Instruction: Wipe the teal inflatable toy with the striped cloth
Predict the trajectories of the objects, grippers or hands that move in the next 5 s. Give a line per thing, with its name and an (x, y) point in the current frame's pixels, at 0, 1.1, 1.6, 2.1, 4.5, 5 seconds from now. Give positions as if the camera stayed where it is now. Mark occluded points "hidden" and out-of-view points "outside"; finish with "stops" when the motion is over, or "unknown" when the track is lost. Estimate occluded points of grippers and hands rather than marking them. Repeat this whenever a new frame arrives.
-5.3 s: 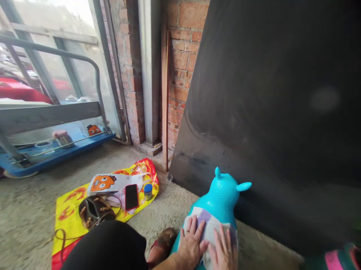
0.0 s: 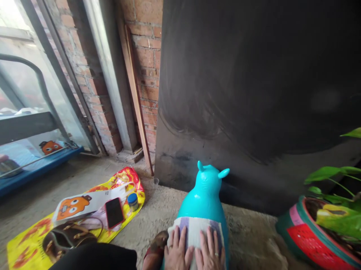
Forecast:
white and purple striped cloth: (195, 237) hidden (200, 252) (199, 239) (202, 237) (202, 221)

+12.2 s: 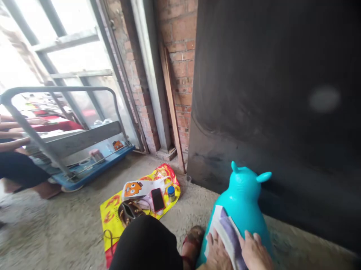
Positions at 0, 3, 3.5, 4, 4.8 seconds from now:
white and purple striped cloth: (227, 237) hidden (241, 218) (233, 233) (233, 214)

